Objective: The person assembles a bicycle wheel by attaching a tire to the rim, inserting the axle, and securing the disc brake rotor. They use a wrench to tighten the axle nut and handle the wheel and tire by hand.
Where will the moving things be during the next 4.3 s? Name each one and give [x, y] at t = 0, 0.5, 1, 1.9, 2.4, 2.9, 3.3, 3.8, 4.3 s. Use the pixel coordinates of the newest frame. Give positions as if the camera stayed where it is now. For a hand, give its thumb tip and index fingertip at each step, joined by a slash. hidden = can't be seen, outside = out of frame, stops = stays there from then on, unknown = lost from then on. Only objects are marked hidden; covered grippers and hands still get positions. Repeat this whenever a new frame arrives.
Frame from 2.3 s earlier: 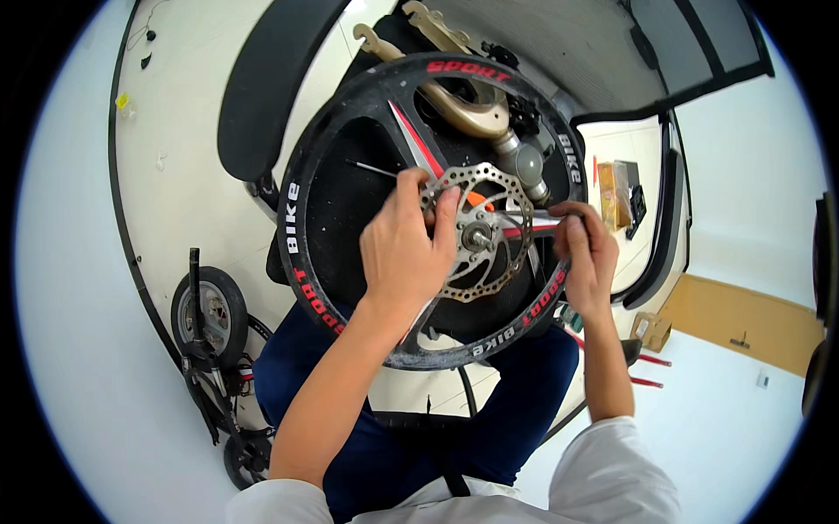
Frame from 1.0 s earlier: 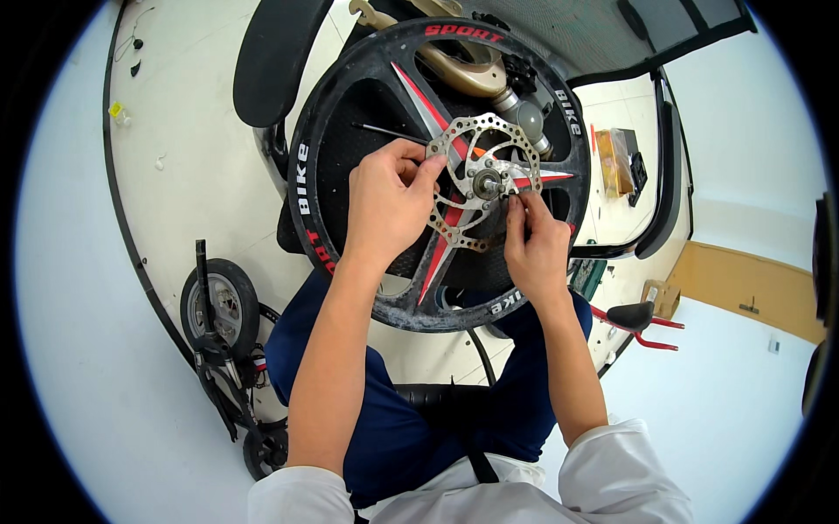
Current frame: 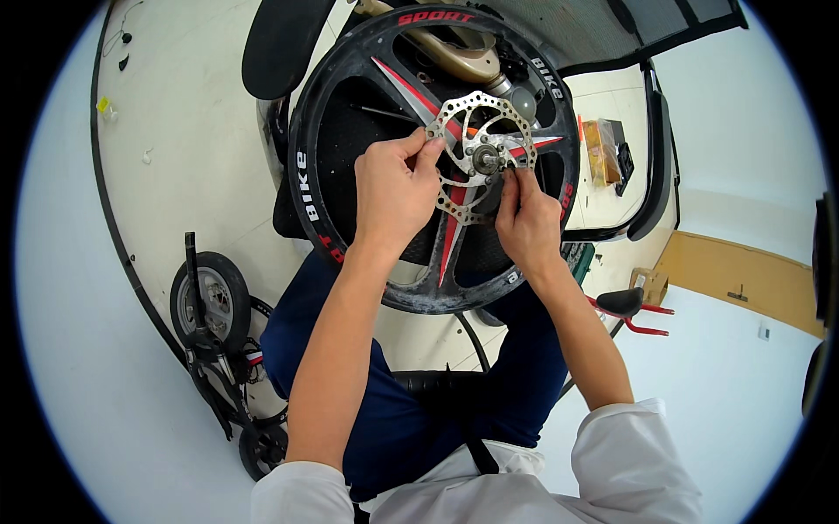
black bicycle wheel with brake rotor: [456, 160] [461, 157] [458, 155] [459, 156] [460, 154] [458, 154] [459, 155] [457, 152] [470, 145]
black hex key: [509, 166] [508, 159] [496, 169] [497, 176] [500, 170] [496, 168] [497, 165] [524, 151] [556, 135]
left hand: [442, 143]/[431, 140] [437, 147]/[427, 151] [434, 132]/[417, 122] [432, 126]/[446, 154] [445, 118]/[441, 122] [437, 122]/[433, 120] [434, 122]/[434, 124] [434, 122]/[431, 116] [458, 155]/[433, 132]
right hand: [506, 179]/[509, 176] [505, 173]/[512, 171] [505, 184]/[507, 175] [502, 185]/[503, 179] [505, 184]/[506, 173] [507, 184]/[506, 172] [504, 179]/[507, 167] [515, 179]/[510, 166] [562, 140]/[549, 161]

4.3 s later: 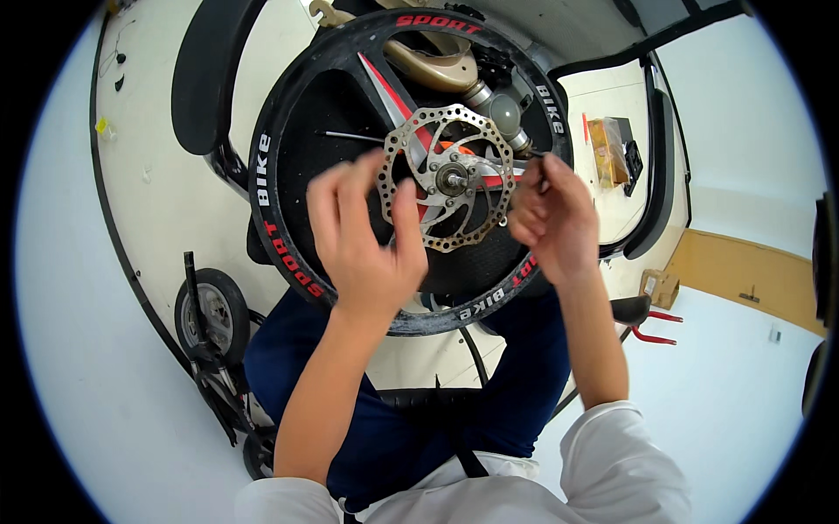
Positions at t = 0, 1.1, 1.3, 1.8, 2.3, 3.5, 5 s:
black hex key: [535, 153] [481, 176] [478, 170] [478, 167] hidden [494, 180] hidden
left hand: [417, 189]/[390, 165] [445, 211]/[447, 200] [394, 180]/[385, 161] [410, 173]/[392, 151] [422, 188]/[391, 148] [474, 178]/[479, 171] [417, 126]/[422, 109]
right hand: [542, 159]/[528, 183] [499, 178]/[510, 183] [490, 185]/[508, 183] [491, 187]/[508, 182] [489, 196]/[502, 187] [506, 196]/[503, 185] [510, 157]/[508, 144]

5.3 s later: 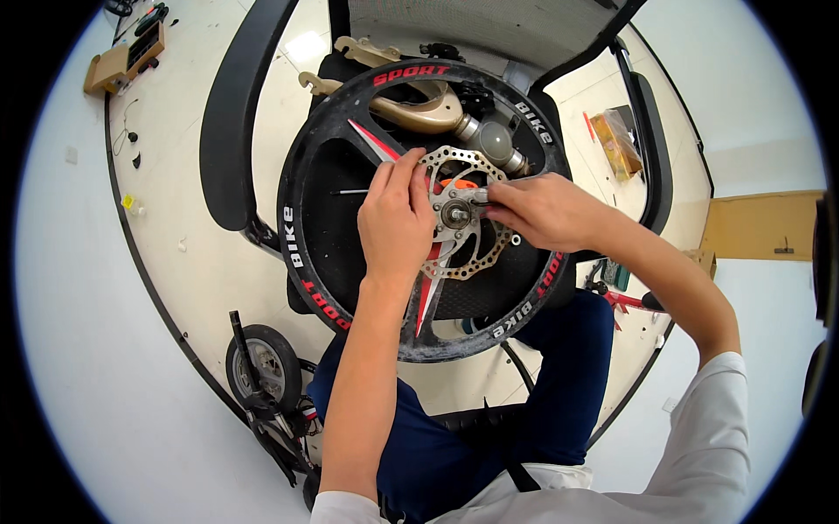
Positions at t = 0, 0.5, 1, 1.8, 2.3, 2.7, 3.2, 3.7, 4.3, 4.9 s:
black hex key: [482, 203] [491, 214] [487, 220] [491, 222] [494, 213] [487, 216] [489, 218] [492, 219] [501, 235] [515, 239]
left hand: [420, 169]/[420, 155] [422, 169]/[422, 156] [423, 168]/[423, 155] [430, 163]/[430, 149] [430, 166]/[430, 149] [430, 163]/[431, 147] [431, 161]/[431, 146] [435, 166]/[436, 149] [480, 232]/[482, 222] [480, 232]/[481, 220]
right hand: [501, 212]/[505, 201] [505, 229]/[496, 212] [497, 234]/[491, 217] [495, 235]/[495, 227] [506, 218]/[508, 213] [495, 226]/[495, 223] [487, 229]/[493, 220] [500, 231]/[497, 218] [505, 255]/[508, 224] [583, 215]/[552, 212]

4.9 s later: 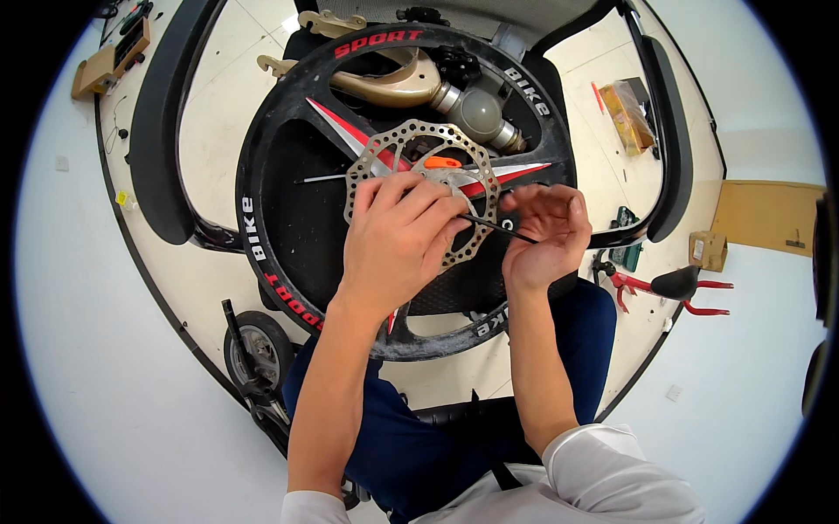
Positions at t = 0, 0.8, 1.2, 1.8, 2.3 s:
black hex key: [499, 229] [488, 206] [480, 209] [484, 204] [477, 186]
left hand: [458, 222]/[457, 209] [461, 216]/[457, 189] [450, 128]/[438, 125] [454, 134]/[444, 130] [462, 149]/[456, 141]
right hand: [583, 202]/[546, 197] [560, 158]/[550, 191] [552, 152]/[543, 184] [541, 131]/[543, 169] [488, 65]/[503, 101]

